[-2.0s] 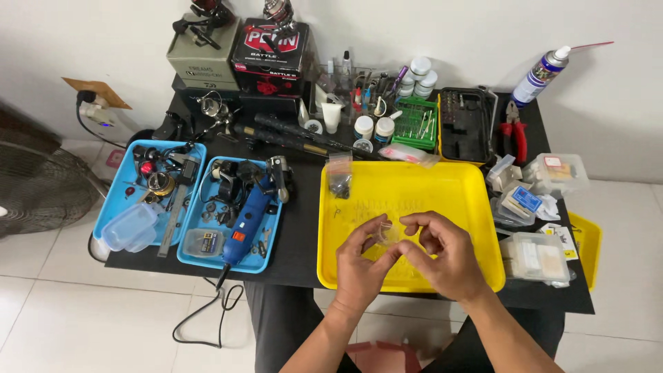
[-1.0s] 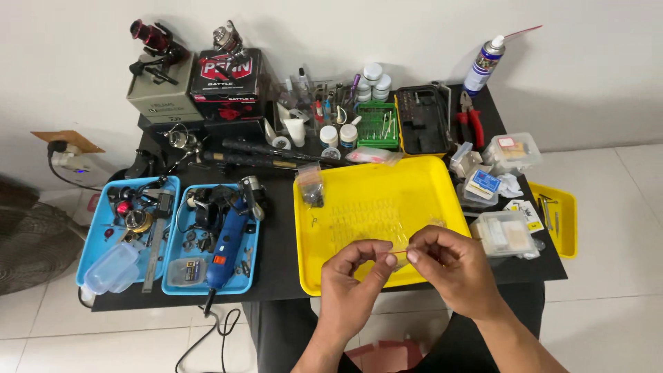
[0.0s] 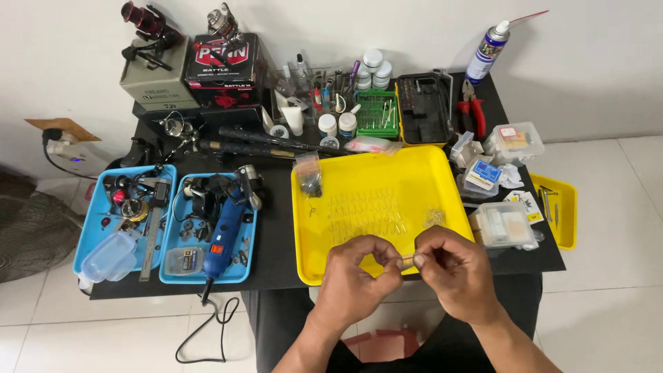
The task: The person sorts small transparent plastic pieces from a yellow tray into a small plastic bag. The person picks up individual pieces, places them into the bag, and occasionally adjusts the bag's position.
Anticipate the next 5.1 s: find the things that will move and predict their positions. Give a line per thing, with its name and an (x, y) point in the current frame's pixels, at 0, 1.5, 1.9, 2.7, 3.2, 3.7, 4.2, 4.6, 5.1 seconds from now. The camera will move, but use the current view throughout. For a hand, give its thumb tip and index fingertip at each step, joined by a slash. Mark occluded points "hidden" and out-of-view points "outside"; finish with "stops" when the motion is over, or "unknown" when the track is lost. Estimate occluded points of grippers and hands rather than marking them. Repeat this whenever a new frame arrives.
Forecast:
small zip bag with gold hooks: (407, 265) (336, 172) (334, 171) (365, 198) (368, 196) (352, 196) (337, 164) (332, 174) (326, 172)
left hand: (394, 265)/(395, 264) (345, 235)/(342, 231) (337, 226)/(333, 216) (372, 211)/(369, 211) (360, 208)/(362, 204) (353, 208)/(343, 197) (320, 224)/(315, 212) (316, 237)/(316, 226) (321, 237)/(320, 226)
right hand: (416, 255)/(422, 262) (335, 161)/(336, 162) (340, 170)/(348, 173) (384, 191)/(377, 183) (376, 197)/(376, 170) (364, 193)/(362, 187) (345, 159)/(341, 153) (337, 165)/(334, 167) (334, 159)/(332, 153)

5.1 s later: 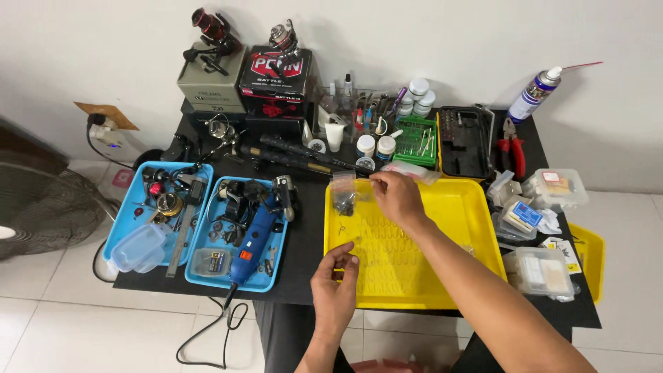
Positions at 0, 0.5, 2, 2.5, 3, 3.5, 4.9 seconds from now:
small zip bag with gold hooks: (364, 194) (376, 200) (375, 195) (374, 199) (402, 195) stops
pink and clear pack of zip bags: (412, 171) (412, 171) (412, 171) (412, 171) (412, 171) (412, 171) (438, 297)
left hand: (354, 259)/(353, 247) (359, 260)/(358, 249) (351, 259)/(352, 251) (356, 261)/(356, 252) (361, 262)/(361, 254) (367, 261)/(368, 252) (442, 316)/(432, 261)
right hand: (373, 181)/(371, 175) (424, 240)/(421, 228) (377, 193)/(376, 193) (374, 196)/(373, 198) (402, 191)/(402, 193) (432, 199)/(442, 183) (443, 290)/(444, 280)

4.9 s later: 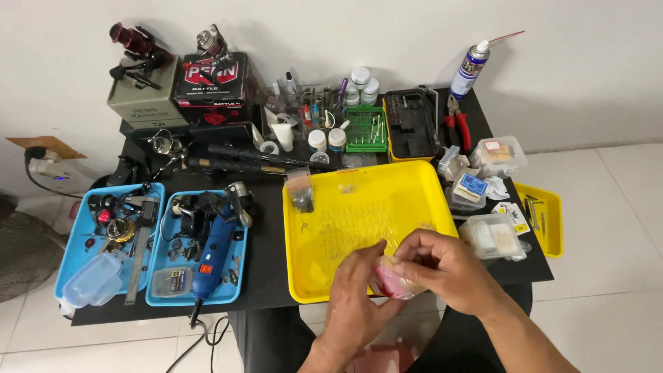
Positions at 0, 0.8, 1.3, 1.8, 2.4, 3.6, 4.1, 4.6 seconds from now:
pink and clear pack of zip bags: (394, 278) (397, 302) (398, 291) (403, 292) (404, 295) (409, 295) (393, 287) (391, 281)
left hand: (400, 295)/(383, 244) (396, 315)/(394, 265) (397, 304)/(387, 259) (401, 306)/(394, 258) (403, 308)/(399, 270) (409, 313)/(399, 271) (407, 308)/(386, 265) (393, 298)/(384, 254)
right hand: (396, 271)/(396, 261) (418, 323)/(410, 302) (418, 311)/(422, 294) (429, 294)/(409, 287) (410, 294)/(397, 285) (444, 276)/(447, 286) (455, 261)/(452, 246) (433, 285)/(426, 282)

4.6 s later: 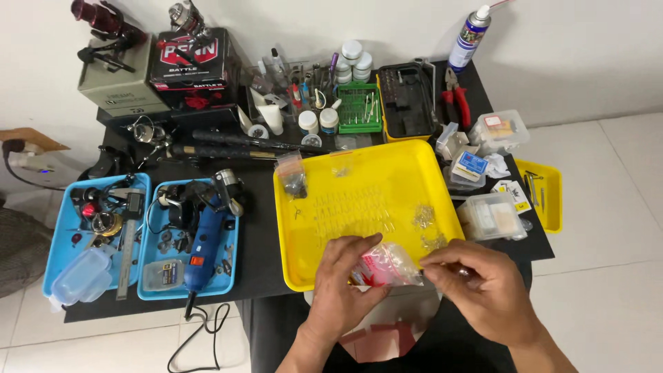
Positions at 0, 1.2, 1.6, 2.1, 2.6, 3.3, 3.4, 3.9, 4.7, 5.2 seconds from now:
pink and clear pack of zip bags: (385, 266) (379, 247) (375, 244) (371, 230) (359, 230) (359, 109) (360, 118) (368, 135) (355, 139) (355, 139)
small clear zip bag: hidden hidden hidden (402, 215) (425, 238) (427, 224) (424, 222) (411, 209) (391, 191) (386, 163)
left hand: (387, 284)/(377, 240) (383, 255)/(374, 213) (377, 256)/(371, 211) (375, 249)/(361, 206) (369, 248)/(351, 205) (370, 124)/(350, 101) (379, 128)/(349, 113) (386, 152)/(347, 129) (381, 224)/(371, 201) (347, 253)/(343, 238)
right hand: (428, 271)/(421, 268) (390, 250)/(381, 234) (384, 253)/(375, 231) (398, 223)/(393, 224) (417, 222)/(414, 228) (425, 221)/(413, 213) (427, 229)/(418, 223) (412, 230)/(406, 222) (388, 199)/(384, 193) (401, 171)/(396, 143)

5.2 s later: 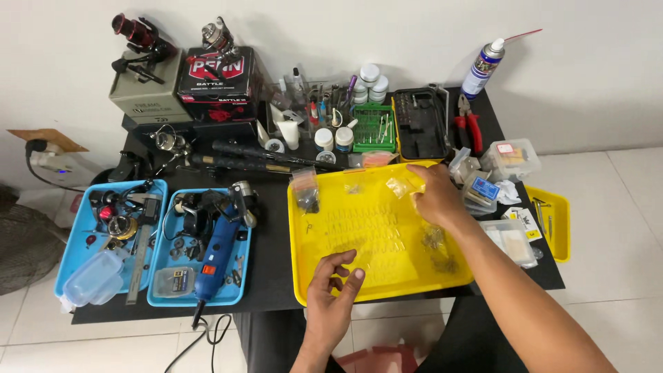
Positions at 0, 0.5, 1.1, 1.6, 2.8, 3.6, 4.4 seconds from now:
small clear zip bag: hidden (398, 246) (395, 280) (389, 270) (396, 284) (407, 292) (404, 278)
left hand: (360, 273)/(356, 257) (384, 258)/(388, 247) (398, 287)/(392, 289) (378, 275)/(379, 279) (406, 299)/(400, 266) (413, 308)/(414, 269) (405, 283)/(402, 271)
right hand: (415, 194)/(410, 167) (404, 250)/(405, 227) (398, 285)/(399, 280) (395, 281)/(397, 282) (399, 292)/(402, 290) (403, 294)/(412, 269) (404, 273)/(412, 263)

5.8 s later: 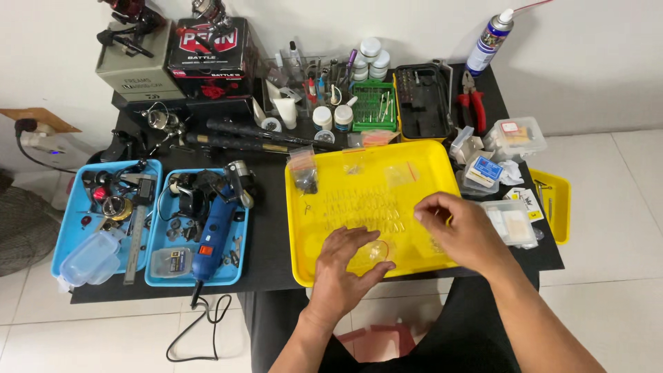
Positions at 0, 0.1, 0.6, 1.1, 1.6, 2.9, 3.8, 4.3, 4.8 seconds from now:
small clear zip bag: (375, 253) (370, 248) (366, 232) (362, 231) (364, 226) stops
left hand: (392, 265)/(377, 236) (385, 262)/(370, 231) (381, 243)/(365, 217) (378, 242)/(362, 214) (381, 237)/(362, 209) (375, 240)/(356, 212) stops
right hand: (418, 218)/(414, 213) (415, 190)/(416, 189) (400, 171)/(398, 177) (391, 182)/(391, 191) (389, 177)/(382, 181) (385, 183)/(387, 189) (391, 180)/(388, 179) (378, 181)/(383, 192) (368, 214)/(363, 215)

